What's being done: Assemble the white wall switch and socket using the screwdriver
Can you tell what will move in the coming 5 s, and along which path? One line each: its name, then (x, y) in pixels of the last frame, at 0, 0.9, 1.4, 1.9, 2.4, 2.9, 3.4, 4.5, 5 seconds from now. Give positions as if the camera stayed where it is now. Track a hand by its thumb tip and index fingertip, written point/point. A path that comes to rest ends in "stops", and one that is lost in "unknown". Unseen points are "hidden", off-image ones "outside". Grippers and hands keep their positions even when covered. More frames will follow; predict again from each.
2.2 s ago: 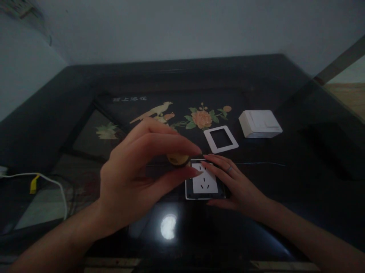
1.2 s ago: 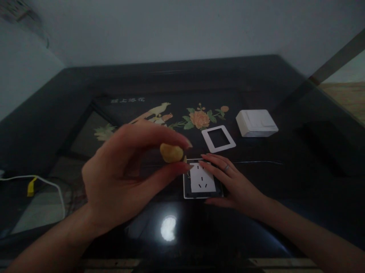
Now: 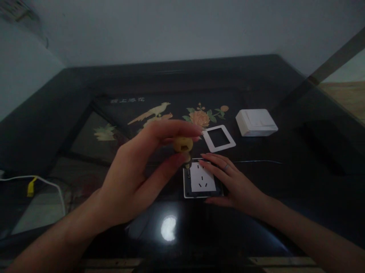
yellow and black screwdriver: (184, 150) (177, 150) (179, 148) (185, 140) (189, 146) (190, 144) (192, 146) (187, 143) (191, 148)
left hand: (184, 159)/(200, 135) (185, 158)/(192, 137) (183, 152)/(193, 138) (188, 144)/(201, 125) (188, 152)/(207, 138) (196, 153)/(207, 133) (198, 155)/(209, 137) (195, 152)/(204, 134) (200, 158)/(208, 146)

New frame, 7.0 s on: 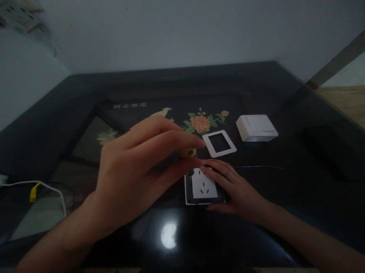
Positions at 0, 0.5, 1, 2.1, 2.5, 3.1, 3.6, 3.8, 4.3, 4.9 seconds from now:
white square cover frame: (220, 143) (220, 143) (220, 143) (220, 143) (220, 143) (220, 143) (220, 143) (222, 150) (225, 168) hidden
left hand: (198, 154)/(200, 146) (197, 156)/(206, 143) (196, 154)/(203, 144) (192, 166)/(209, 142) unknown
right hand: (207, 204)/(200, 168) (207, 205)/(200, 168) (207, 204)/(200, 167) (207, 207)/(200, 167) (209, 214)/(200, 167) (226, 166)/(219, 153) (228, 155)/(230, 128) (222, 155)/(219, 128) (220, 158)/(217, 131) (225, 189)/(217, 139)

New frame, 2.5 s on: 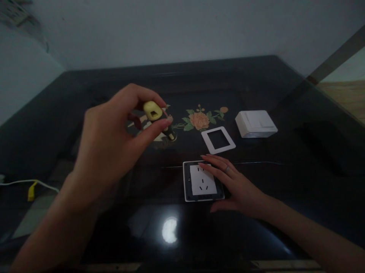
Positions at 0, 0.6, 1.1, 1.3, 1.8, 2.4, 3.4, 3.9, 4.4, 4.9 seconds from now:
yellow and black screwdriver: (178, 137) (175, 129) (181, 135) (175, 138) stops
white square cover frame: (218, 140) (218, 140) (218, 140) (218, 140) (222, 143) (217, 157) (206, 181) stops
right hand: (208, 210)/(199, 163) (225, 162)/(218, 150) (227, 152)/(229, 125) (221, 152)/(218, 124) (219, 154)/(216, 127) (224, 185)/(215, 136) (217, 205)/(206, 161) (215, 203)/(203, 165) (214, 204)/(202, 166) (214, 206)/(204, 160)

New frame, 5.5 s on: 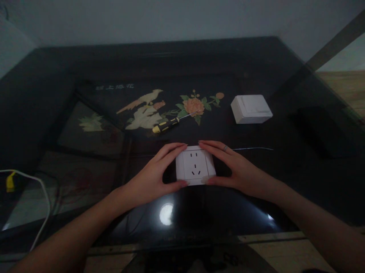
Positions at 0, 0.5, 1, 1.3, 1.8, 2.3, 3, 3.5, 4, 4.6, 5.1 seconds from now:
yellow and black screwdriver: (168, 124) (168, 124) (168, 124) (168, 124) (168, 124) (168, 124) (168, 124) (168, 124) (175, 121) (224, 136) (234, 137)
white wall socket: (195, 165) (195, 166) (195, 165) (195, 167) (196, 167) (196, 170) (264, 137) (270, 134) (266, 136) stops
white square cover frame: (195, 165) (195, 166) (195, 166) (195, 169) (196, 170) (197, 172) (268, 138) (273, 133) (268, 135) stops
left hand: (186, 180)/(190, 147) (187, 182)/(188, 147) (186, 182)/(189, 147) (186, 175)/(190, 148) (186, 178)/(190, 146) (168, 170)/(172, 149) (259, 149)/(244, 126) (260, 147)/(249, 123) (176, 123)/(177, 116) (225, 129)/(226, 128) (238, 131)/(233, 125)
right hand: (205, 181)/(197, 146) (205, 183)/(196, 146) (204, 182)/(195, 146) (210, 172)/(198, 146) (206, 182)/(197, 146) (218, 181)/(212, 151) (266, 143)/(267, 128) (270, 139)/(273, 123) (271, 140)/(271, 125) stops

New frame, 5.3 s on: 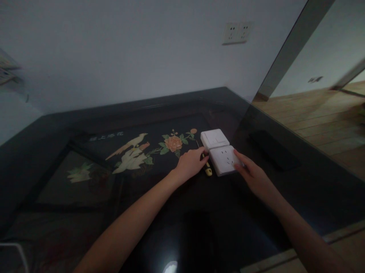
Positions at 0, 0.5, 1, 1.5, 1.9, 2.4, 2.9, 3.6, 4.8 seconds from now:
left hand: (208, 158)/(207, 156) (184, 162)/(186, 164) (153, 196)/(158, 199) (163, 209)/(158, 216) (163, 207)/(158, 215) (164, 206)/(159, 214) (166, 206)/(159, 214) stops
right hand: (234, 164)/(231, 151) (234, 163)/(232, 151) (225, 165)/(220, 155) (172, 206)/(180, 214) (172, 212)/(180, 213) stops

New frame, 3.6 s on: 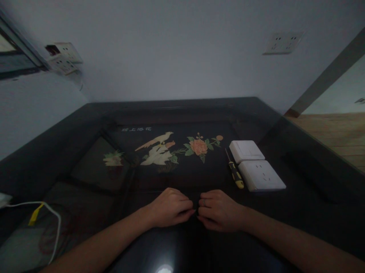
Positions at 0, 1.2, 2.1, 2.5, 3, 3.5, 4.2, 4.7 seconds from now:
yellow and black screwdriver: (235, 173) (235, 173) (235, 173) (235, 173) (235, 173) (231, 167) (167, 178) (168, 184)
white wall socket: (262, 176) (262, 176) (262, 176) (262, 176) (262, 176) (258, 174) (217, 176) (204, 179)
white square cover frame: (262, 175) (262, 175) (262, 175) (262, 175) (262, 175) (258, 174) (217, 176) (204, 178)
white wall switch: (247, 151) (247, 151) (247, 151) (247, 151) (247, 151) (245, 151) (212, 150) (201, 152)
left hand: (195, 209)/(185, 214) (194, 209)/(185, 214) (195, 208)/(185, 214) (192, 204)/(185, 211) (230, 183)/(230, 177) (240, 182)/(235, 173) (170, 185)/(171, 184) (174, 188)/(174, 183)
right hand: (198, 216)/(204, 218) (197, 216)/(204, 217) (197, 216)/(202, 216) (200, 217)/(204, 217) (270, 154)/(264, 152) (252, 160)/(247, 150) (213, 162)/(212, 151) (212, 170)/(209, 156)

